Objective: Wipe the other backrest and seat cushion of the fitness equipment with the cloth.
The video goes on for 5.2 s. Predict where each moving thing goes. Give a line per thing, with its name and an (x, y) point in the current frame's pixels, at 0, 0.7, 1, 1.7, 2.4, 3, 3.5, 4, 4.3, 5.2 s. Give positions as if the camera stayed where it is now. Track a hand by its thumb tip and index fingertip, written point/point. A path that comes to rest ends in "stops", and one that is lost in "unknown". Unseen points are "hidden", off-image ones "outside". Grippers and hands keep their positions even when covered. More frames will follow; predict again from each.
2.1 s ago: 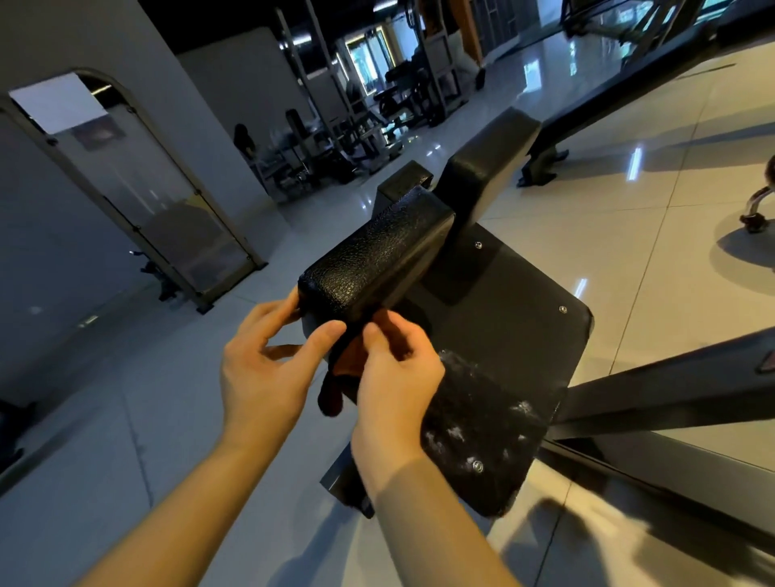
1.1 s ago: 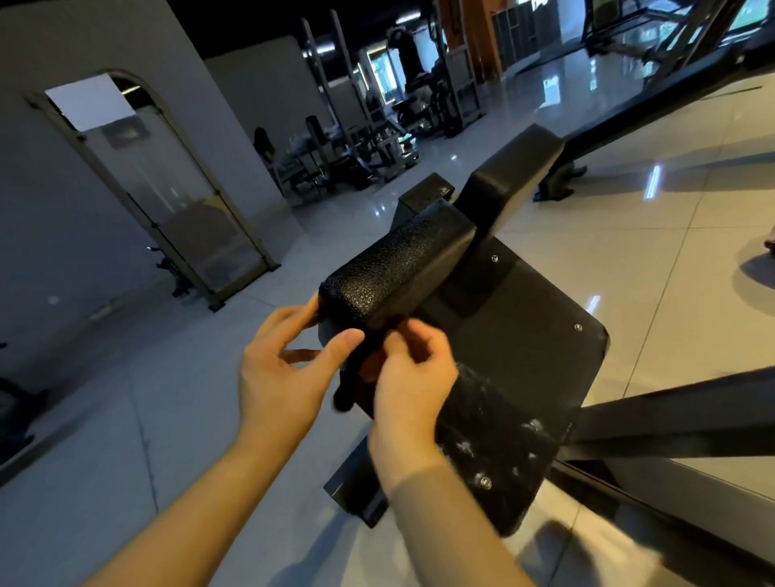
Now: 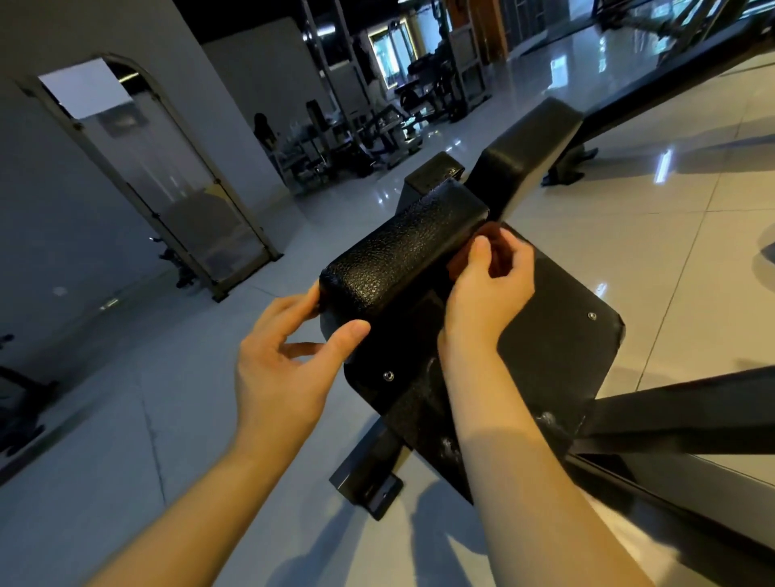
reddish-brown cloth: (475, 251) (441, 320) (441, 331) (474, 277) (489, 258) (447, 267) (475, 268) (457, 306) (400, 363) (455, 322)
right hand: (480, 248)/(487, 236) (458, 271)/(463, 256) (456, 281)/(460, 266) (496, 264)/(488, 247) (499, 246)/(535, 233) (437, 271)/(456, 253) (483, 251)/(495, 243) (468, 286)/(480, 281) (406, 334)/(416, 326) (460, 293)/(473, 287)

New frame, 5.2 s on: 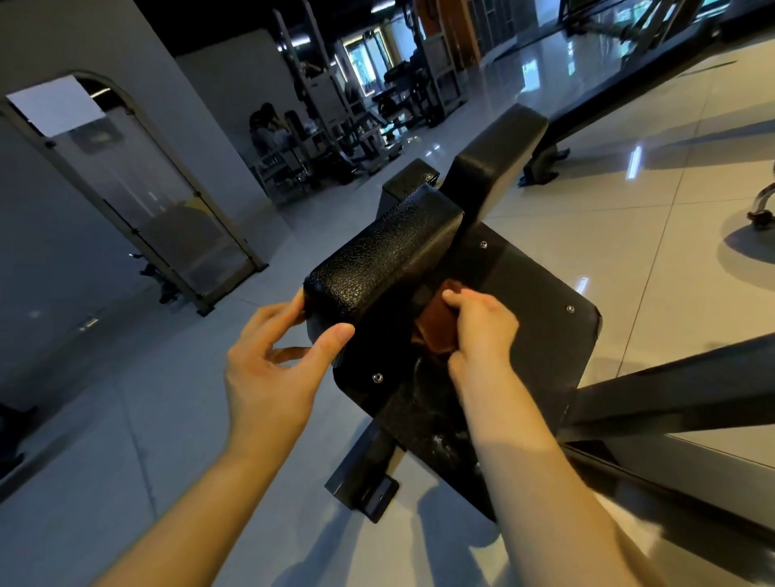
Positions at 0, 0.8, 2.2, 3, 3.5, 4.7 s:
reddish-brown cloth: (437, 322) (381, 344) (427, 290) (398, 308) (435, 292) (463, 281)
right hand: (441, 294)/(452, 287) (390, 307)/(400, 298) (443, 267)/(452, 258) (402, 295)/(413, 281) (440, 270)/(446, 259) (468, 266)/(478, 254)

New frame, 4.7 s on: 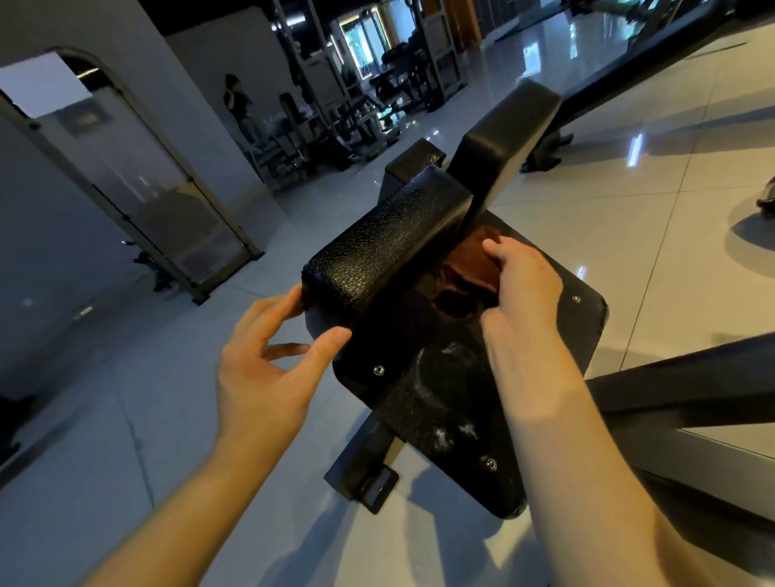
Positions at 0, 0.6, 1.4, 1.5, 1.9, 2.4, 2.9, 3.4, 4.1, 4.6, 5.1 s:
reddish-brown cloth: (470, 269) (471, 268) (425, 384) (428, 381) (421, 362) (501, 389) (541, 409) (543, 402) (522, 391) (513, 389) (476, 348)
left hand: (336, 330)/(306, 279) (336, 324)/(304, 279) (393, 449)/(391, 418) (384, 446)/(385, 407) (372, 434)/(376, 388) (384, 435)/(380, 387) (383, 437)/(377, 389) (382, 437)/(377, 389) (385, 444)/(380, 399) (376, 430)/(376, 382) (376, 428)/(373, 376)
right hand: (476, 252)/(486, 240) (480, 247)/(492, 233) (433, 366)/(434, 363) (437, 369)/(442, 363) (418, 377)/(428, 358) (496, 392)/(505, 385) (535, 416)/(544, 418) (533, 414)/(539, 412) (513, 401)/(519, 393) (513, 391)/(521, 383) (474, 351)/(480, 343)

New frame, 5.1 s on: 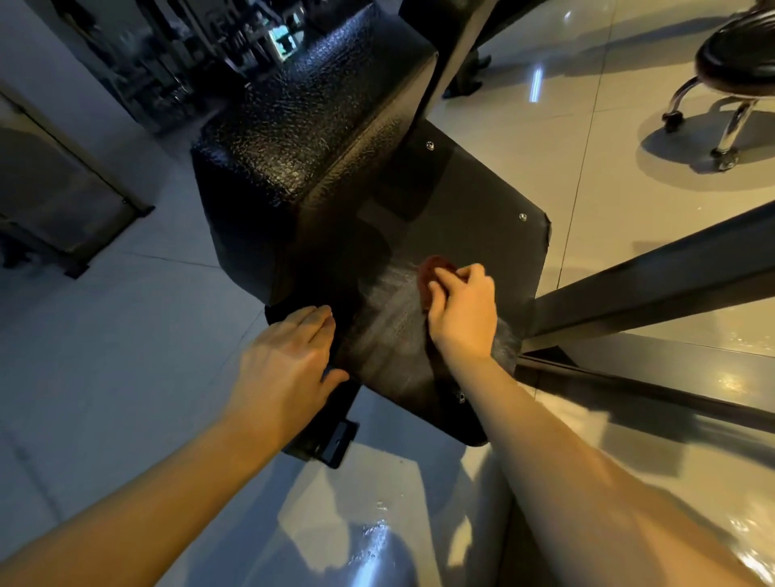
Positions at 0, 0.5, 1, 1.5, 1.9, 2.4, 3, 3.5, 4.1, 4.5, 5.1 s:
reddish-brown cloth: (434, 277) (414, 247) (478, 284) (505, 330) (508, 328) (506, 308) (452, 296) (428, 273) (355, 251) (441, 303) (446, 334)
right hand: (432, 281)/(437, 272) (417, 253)/(421, 243) (473, 295)/(482, 285) (504, 343)/(513, 331) (510, 344)/(511, 330) (504, 320)/(512, 312) (448, 314)/(453, 295) (423, 284)/(428, 274) (353, 274)/(351, 255) (430, 325)/(436, 305) (451, 355)/(450, 338)

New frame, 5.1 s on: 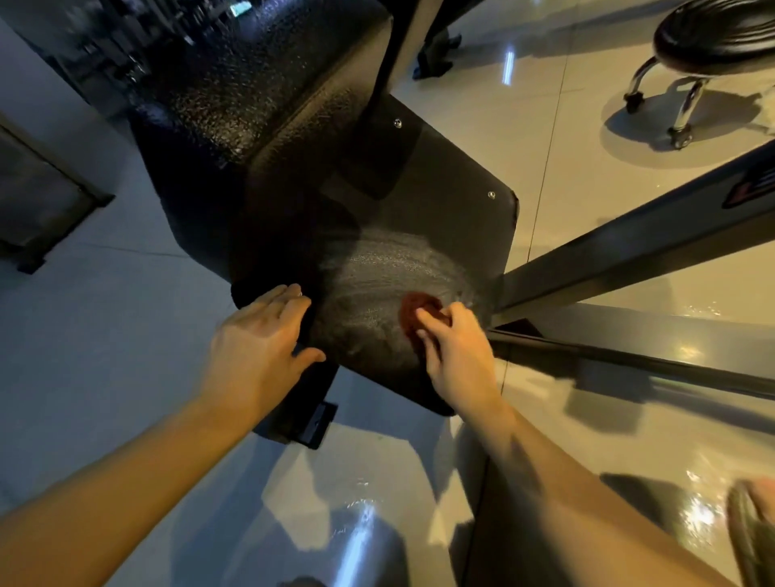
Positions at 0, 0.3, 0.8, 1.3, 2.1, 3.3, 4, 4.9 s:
reddish-brown cloth: (418, 313) (453, 371) (432, 337) (402, 290) (399, 305) (467, 297) (343, 215) (383, 283)
left hand: (311, 365)/(295, 307) (311, 363)/(296, 306) (313, 367)/(297, 311) (313, 368)/(298, 312) (313, 369)/(298, 312) (310, 374)/(296, 311) (315, 377)/(291, 335) (315, 376)/(294, 341)
right hand: (424, 333)/(422, 317) (450, 399)/(452, 381) (435, 349)/(434, 335) (435, 277)/(434, 272) (391, 325)/(398, 308) (463, 310)/(473, 297) (333, 247)/(333, 224) (379, 320)/(381, 287)

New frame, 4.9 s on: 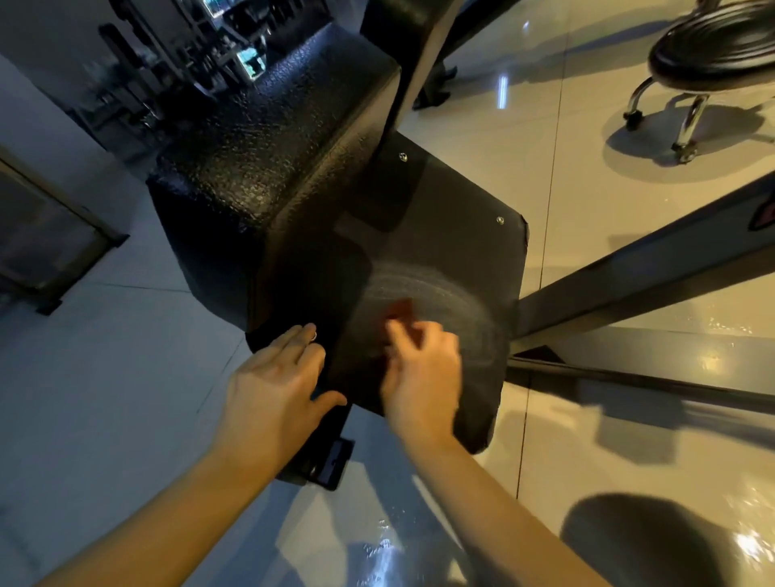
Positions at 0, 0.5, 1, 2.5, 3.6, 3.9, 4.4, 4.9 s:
reddish-brown cloth: (398, 317) (379, 338) (361, 355) (393, 317) (452, 322) (465, 299) (483, 318) (493, 334)
left hand: (333, 417)/(311, 382) (333, 416)/(310, 386) (331, 415)/(312, 383) (333, 404)/(312, 358) (328, 416)/(310, 364) stops
right hand: (396, 355)/(397, 321) (377, 379)/(379, 338) (359, 395)/(360, 355) (407, 337)/(397, 310) (439, 337)/(450, 317) (469, 324)/(468, 301) (483, 344)/(485, 318) (483, 349)/(492, 331)

